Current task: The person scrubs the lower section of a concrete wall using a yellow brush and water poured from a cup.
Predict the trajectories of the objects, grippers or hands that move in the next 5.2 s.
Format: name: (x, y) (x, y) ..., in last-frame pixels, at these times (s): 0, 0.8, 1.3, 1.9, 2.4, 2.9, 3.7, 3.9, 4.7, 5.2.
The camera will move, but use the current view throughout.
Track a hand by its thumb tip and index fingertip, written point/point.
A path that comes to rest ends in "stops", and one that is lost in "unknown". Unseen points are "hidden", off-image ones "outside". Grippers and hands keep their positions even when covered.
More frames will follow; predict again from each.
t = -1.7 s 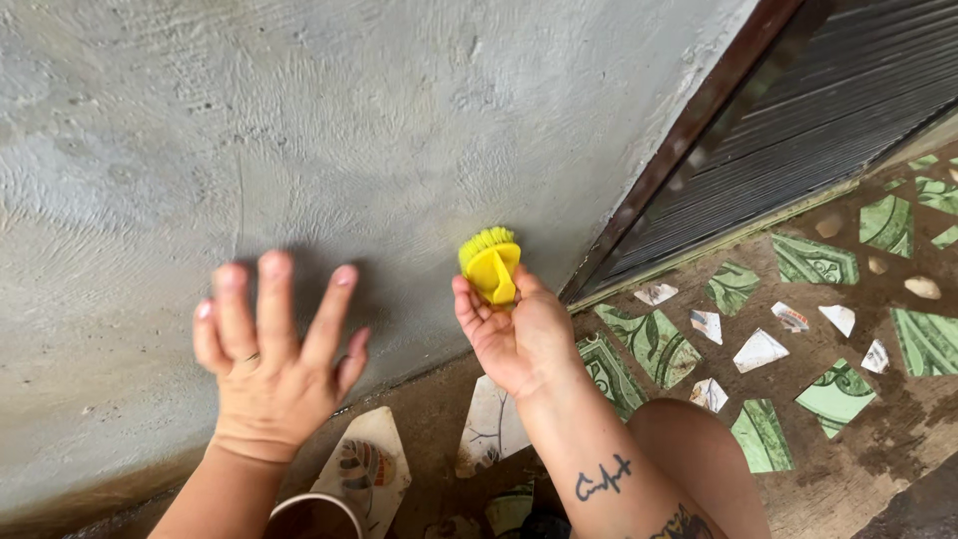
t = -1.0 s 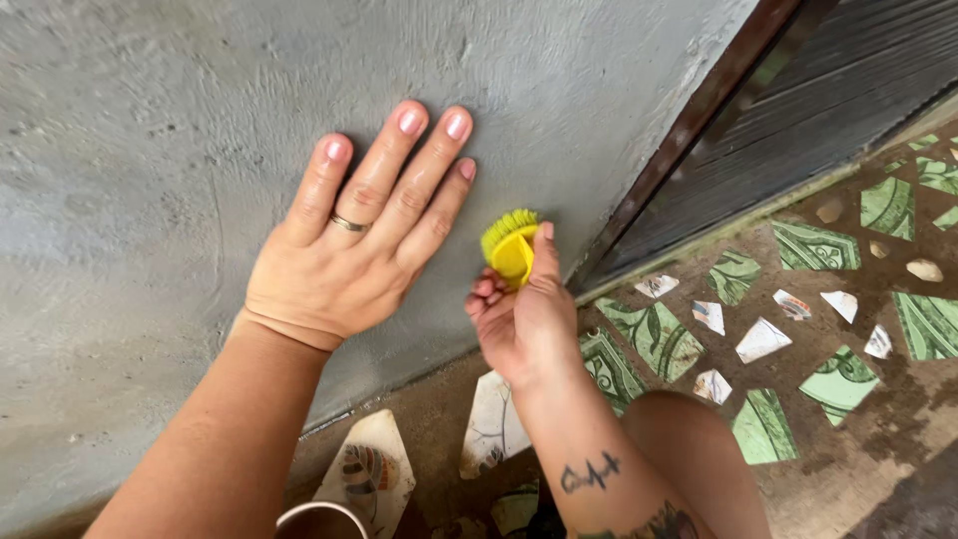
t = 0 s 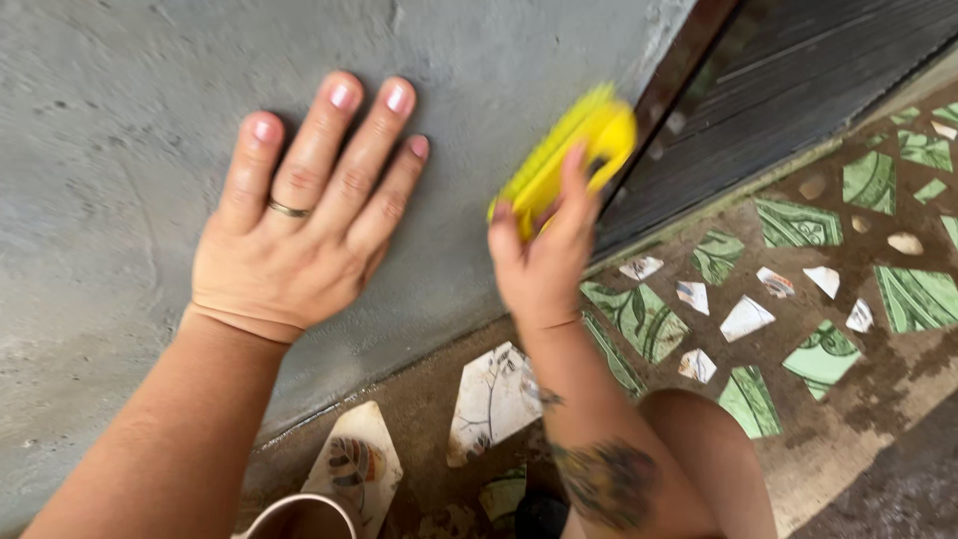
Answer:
yellow scrub brush: (563, 160) (505, 247) (553, 225) (557, 211) (534, 260) (541, 296) (558, 301) (641, 222) (561, 300) (537, 325)
left hand: (393, 201)/(411, 129) (396, 195)/(420, 129) (408, 201)/(428, 139) (397, 221)/(417, 158) (389, 222)/(409, 156) (377, 229)/(408, 174) (406, 238)/(433, 181) (402, 232)/(427, 171) (429, 226)/(449, 162) (423, 236)/(459, 165)
right hand: (508, 215)/(582, 164) (470, 266)/(539, 238) (548, 240)/(585, 223) (513, 247)/(581, 214) (506, 279)/(560, 252) (535, 295)/(557, 288) (572, 293)/(564, 295) (632, 230)/(674, 214) (565, 289)/(600, 277) (538, 314)/(558, 313)

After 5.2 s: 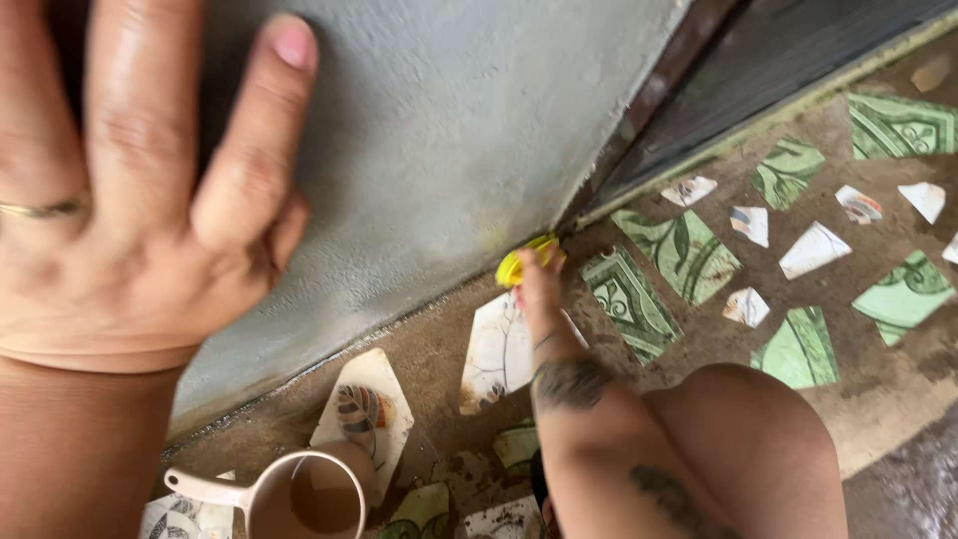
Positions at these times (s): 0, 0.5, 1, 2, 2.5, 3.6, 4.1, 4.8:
yellow scrub brush: (527, 259) (536, 240) (391, 313) outside outside (98, 485) (121, 470) (175, 465)
left hand: (243, 188)/(260, 46) (174, 210)/(204, 81) (127, 191)/(148, 72) outside outside (72, 522)/(141, 476) (67, 506)/(140, 476) (131, 504)/(202, 473)
right hand: (526, 247)/(553, 243) (557, 235)/(534, 241) (422, 292)/(387, 320) outside outside (151, 479)/(63, 507) outside outside

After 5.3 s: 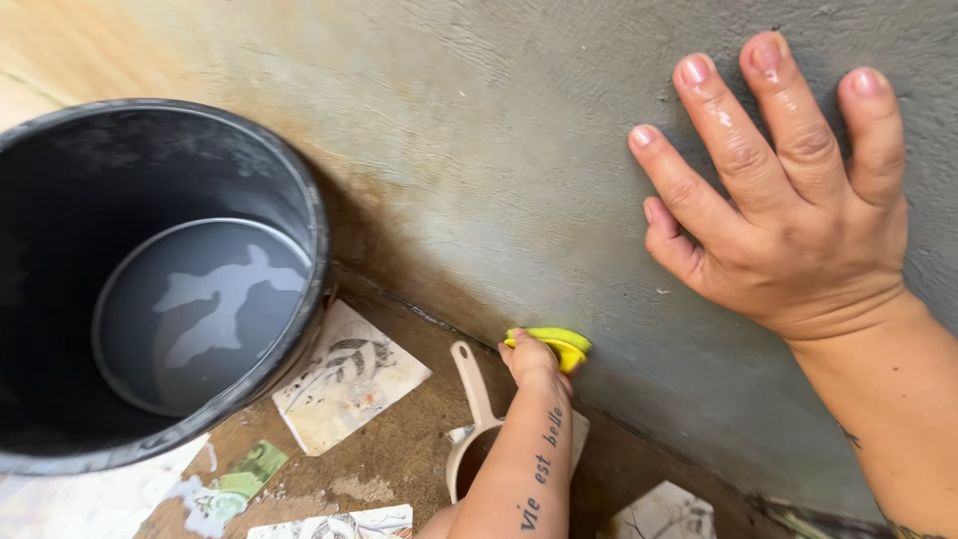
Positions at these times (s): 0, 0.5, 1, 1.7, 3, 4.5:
yellow scrub brush: (551, 347) (506, 371) (544, 438) (545, 442) (515, 445) (504, 426)
beige plastic dipper cup: (473, 464) (473, 464) (473, 464) (479, 501) (570, 396) (528, 388)
left hand: (513, 332)/(505, 344) (512, 337)/(455, 316) (551, 401)/(485, 386) (468, 411)/(457, 379) (574, 473)/(519, 467) (540, 434)/(489, 431)
right hand: (665, 193)/(653, 116) (696, 219)/(689, 182) (717, 358)/(732, 315) (541, 478)/(536, 382) (531, 452)/(530, 438) (535, 430)/(522, 426)

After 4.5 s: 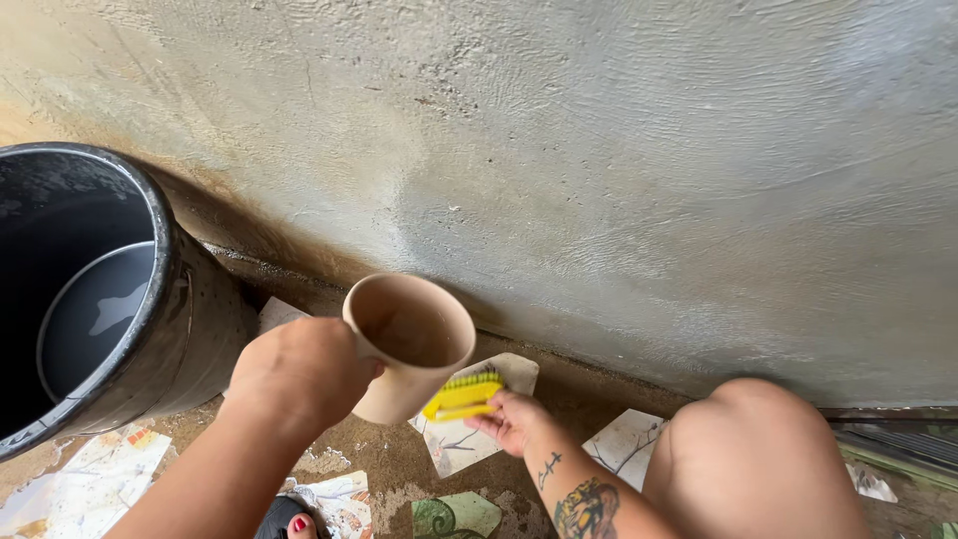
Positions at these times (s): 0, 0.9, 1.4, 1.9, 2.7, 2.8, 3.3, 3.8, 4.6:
yellow scrub brush: (464, 397) (427, 308) (469, 328) (487, 331) (430, 295) (460, 311) (491, 329) (532, 345) (453, 309)
beige plastic dipper cup: (407, 338) (280, 334) (350, 359) (390, 339) (288, 346) (293, 359) (309, 372) (337, 368) (344, 360)
left hand: (381, 366)/(345, 374) (247, 362)/(214, 386) (307, 378)/(265, 392) (350, 364)/(335, 365) (256, 368)/(216, 401) (255, 379)/(208, 417) (260, 409)/(211, 409) (292, 397)/(249, 387) (301, 392)/(262, 383)
right hand: (493, 395)/(483, 395) (432, 315)/(435, 306) (467, 318)/(473, 325) (483, 319)/(482, 325) (441, 292)/(436, 291) (465, 303)/(465, 305) (497, 315)/(493, 318) (522, 318)/(510, 317) (477, 307)/(469, 305)

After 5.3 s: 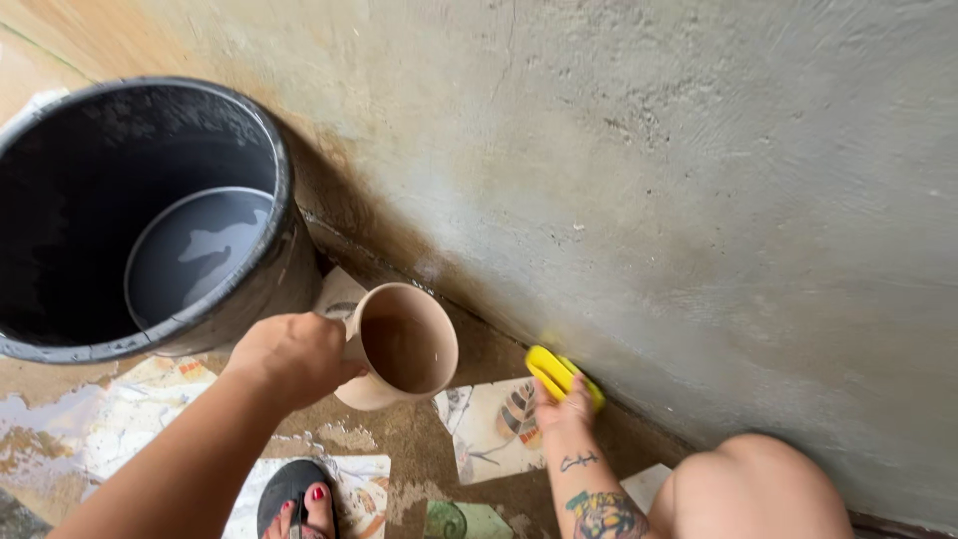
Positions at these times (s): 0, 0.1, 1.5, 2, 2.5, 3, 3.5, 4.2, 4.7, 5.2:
yellow scrub brush: (563, 377) (515, 322) (510, 331) (483, 304) (498, 372) (474, 357) (411, 331) (419, 347) (425, 329) (373, 256)
beige plastic dipper cup: (401, 344) (409, 340) (406, 309) (371, 332) (408, 339) (186, 209) (227, 244) (211, 168) (399, 382) (415, 403)
left hand: (362, 366)/(326, 358) (364, 365)/(330, 359) (357, 318)/(331, 326) (310, 387)/(288, 392) (318, 432)/(299, 409) (96, 247)/(63, 271) (239, 261)/(220, 269) (36, 218)/outside (250, 459)/(244, 450) (322, 463)/(301, 425)
right hand: (581, 370)/(566, 359) (541, 332)/(526, 324) (532, 327)/(522, 322) (504, 306)/(492, 304) (505, 380)/(499, 406) (477, 394)/(468, 368) (420, 347)/(416, 336) (418, 371)/(424, 322) (447, 354)/(409, 333) (407, 275)/(358, 264)

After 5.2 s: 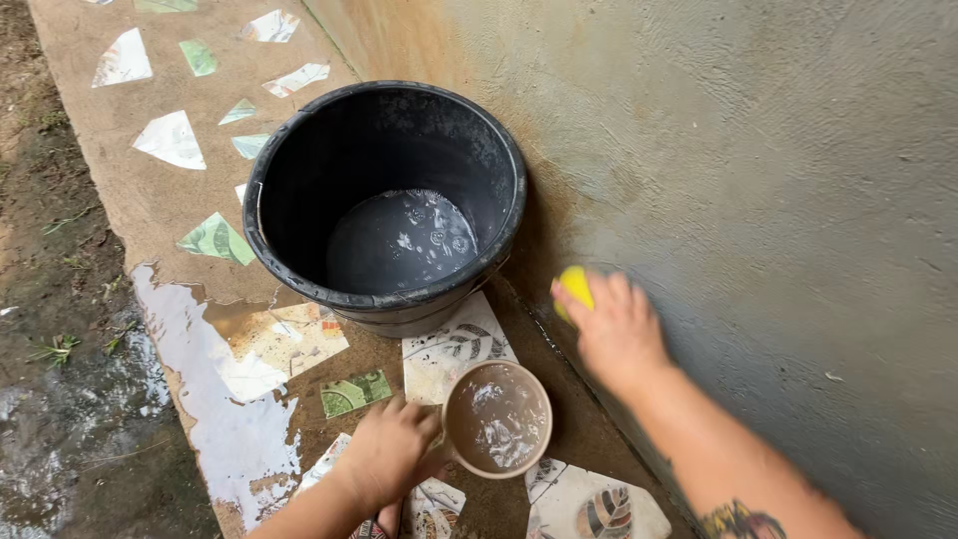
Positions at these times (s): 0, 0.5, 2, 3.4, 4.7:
yellow scrub brush: (575, 292) (496, 441) (572, 315) (553, 266) (518, 379)
beige plastic dipper cup: (497, 419) (504, 399) stops
large black bucket: (385, 204) (381, 206) (311, 186) (327, 195) (370, 149)
left hand: (453, 461)/(443, 414) (392, 310)/(394, 303) (427, 260)/(403, 253) (401, 269)/(450, 216) (441, 181)/(457, 134)
right hand: (599, 325)/(557, 293) (509, 457)/(484, 430) (589, 345)/(560, 321) (562, 295)/(543, 269) (529, 397)/(524, 371)

